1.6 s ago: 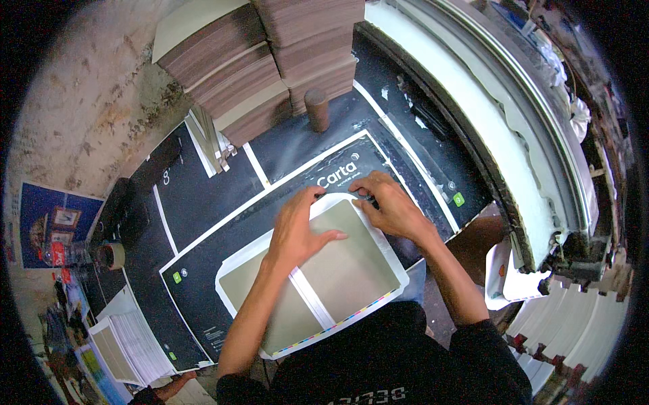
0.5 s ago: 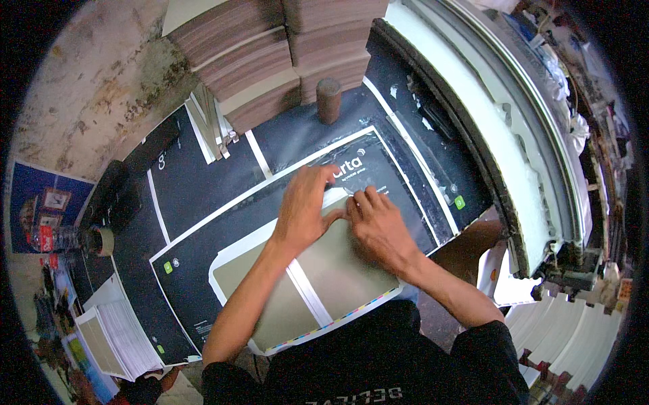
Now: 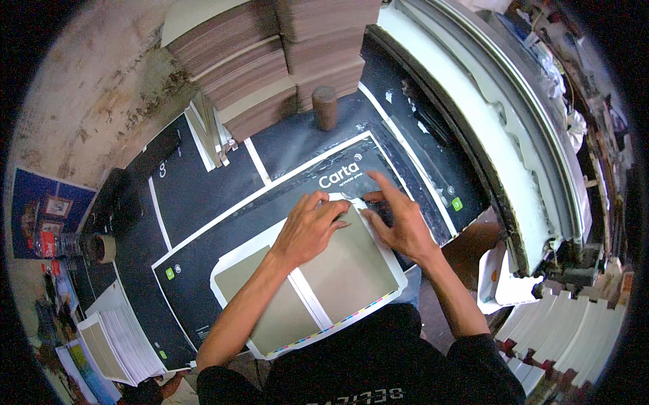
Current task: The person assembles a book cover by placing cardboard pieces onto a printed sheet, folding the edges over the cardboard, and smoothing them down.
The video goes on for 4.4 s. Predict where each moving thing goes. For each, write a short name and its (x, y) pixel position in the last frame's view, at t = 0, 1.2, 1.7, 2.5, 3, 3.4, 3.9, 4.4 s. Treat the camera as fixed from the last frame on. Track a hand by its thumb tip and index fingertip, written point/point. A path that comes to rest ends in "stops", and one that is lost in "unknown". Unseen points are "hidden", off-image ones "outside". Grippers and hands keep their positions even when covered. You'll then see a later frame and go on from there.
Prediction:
book cover (white sheet with grey boards): (306, 289) (306, 290) (306, 288) (305, 287) (305, 288) (303, 286) (311, 271) (323, 251)
left hand: (339, 225)/(343, 207) (339, 227)/(345, 202) (343, 230)/(337, 209) (344, 230)/(339, 203) (341, 229)/(344, 210) (312, 252)/(298, 241) (245, 282)/(221, 281) (263, 256)/(238, 239)
right hand: (371, 213)/(372, 171) (357, 241)/(341, 204) (356, 200)/(354, 197) (369, 231)/(369, 223) (363, 223)/(363, 180) (362, 236)/(349, 199) (318, 257)/(307, 220) (280, 226)/(261, 213)

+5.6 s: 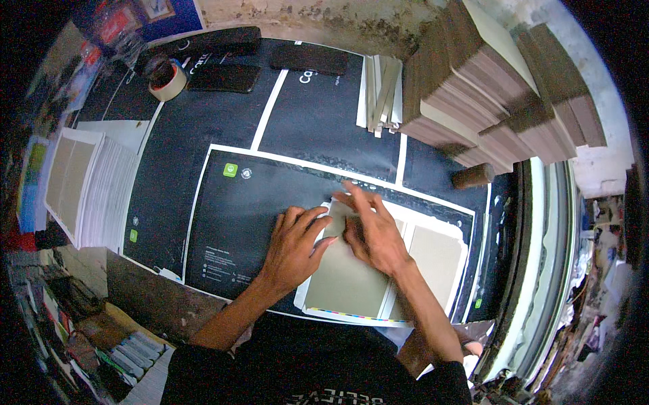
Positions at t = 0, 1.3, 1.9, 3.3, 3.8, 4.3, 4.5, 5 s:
left hand: (331, 240)/(328, 219) (339, 238)/(322, 201) (337, 239)/(332, 211) (333, 238)/(329, 205) (333, 237)/(321, 182) (322, 239)/(331, 205) (325, 238)/(332, 191) (345, 228)/(328, 188)
right hand: (351, 229)/(344, 183) (353, 234)/(342, 192) (354, 210)/(339, 196) (350, 206)/(340, 192) (350, 234)/(339, 207) (344, 250)/(340, 223) (343, 250)/(341, 224) (410, 264)/(420, 248)

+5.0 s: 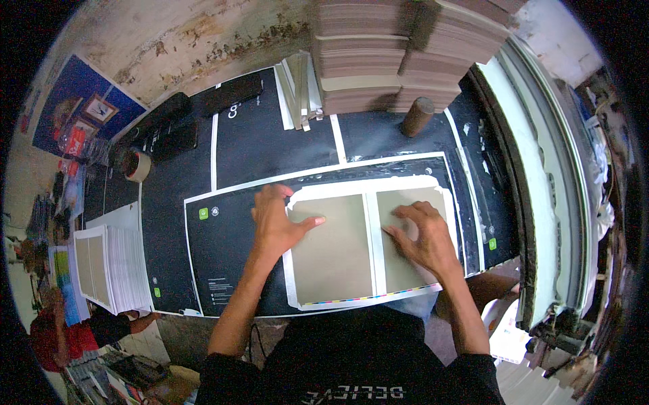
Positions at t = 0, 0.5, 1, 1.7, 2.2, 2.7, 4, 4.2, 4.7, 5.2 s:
book cover (white sheet with grey boards): (374, 244) (371, 244) (377, 245) (376, 251) (376, 251) (377, 252) (377, 255) (373, 253) stops
brown cylindrical roller: (417, 117) (417, 117) (417, 117) (417, 117) (408, 111) (364, 156) (364, 156) (364, 156) (364, 156) (405, 133)
left hand: (319, 222)/(289, 193) (343, 229)/(329, 186) (358, 232)/(355, 185) (397, 266)/(391, 195) (393, 265)/(384, 200) (369, 261)/(358, 181) (335, 263)/(309, 208) (330, 263)/(304, 208) (335, 255)/(305, 219) (221, 124)/(207, 78)
right hand: (394, 231)/(399, 212) (387, 230)/(387, 170) (416, 230)/(406, 182) (408, 234)/(411, 203) (401, 166)/(410, 132) (365, 246)/(378, 191) (380, 241)/(411, 194) (380, 241)/(422, 191) (360, 193)/(398, 159) (404, 152)/(414, 122)

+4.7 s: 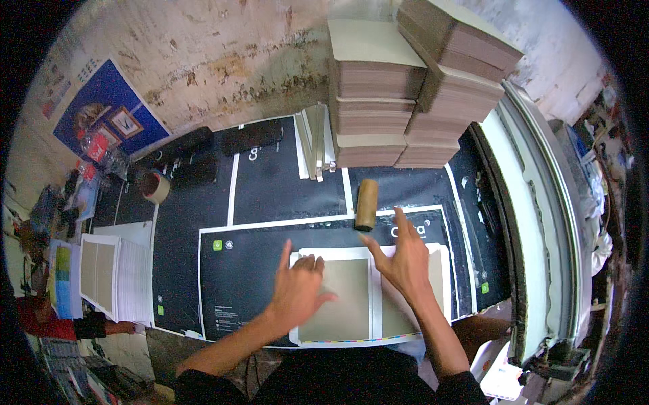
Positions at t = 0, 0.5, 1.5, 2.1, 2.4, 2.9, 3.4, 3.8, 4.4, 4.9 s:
brown cylindrical roller: (366, 205) (409, 185) (380, 237) stops
left hand: (337, 296)/(312, 261) (240, 162)/(231, 115) (230, 161)/(227, 125) (232, 158)/(229, 124) stops
right hand: (364, 240)/(400, 211) (407, 204)/(417, 176) (275, 197)/(282, 169) (253, 177)/(260, 156) (255, 174)/(265, 156) (251, 178)/(268, 152) (250, 184)/(262, 155) (253, 184)/(264, 160) (251, 174)/(249, 159) (248, 186)/(249, 164)

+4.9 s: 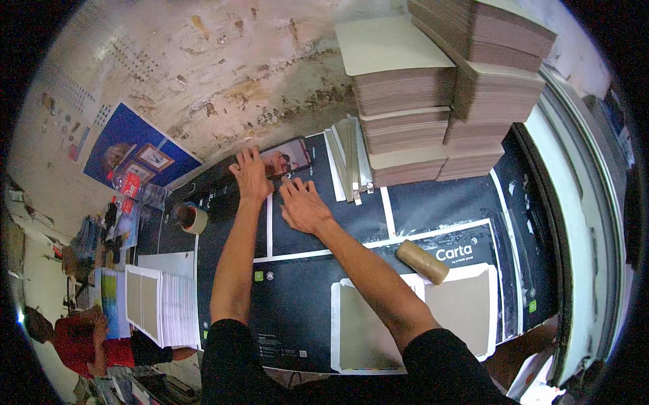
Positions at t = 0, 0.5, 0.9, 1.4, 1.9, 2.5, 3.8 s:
right hand: (284, 212)/(282, 189) (283, 209)/(277, 195) (290, 197)/(292, 175) (285, 206)/(287, 193) (285, 206)/(267, 177) (277, 197)/(267, 167) (280, 203)/(286, 186)

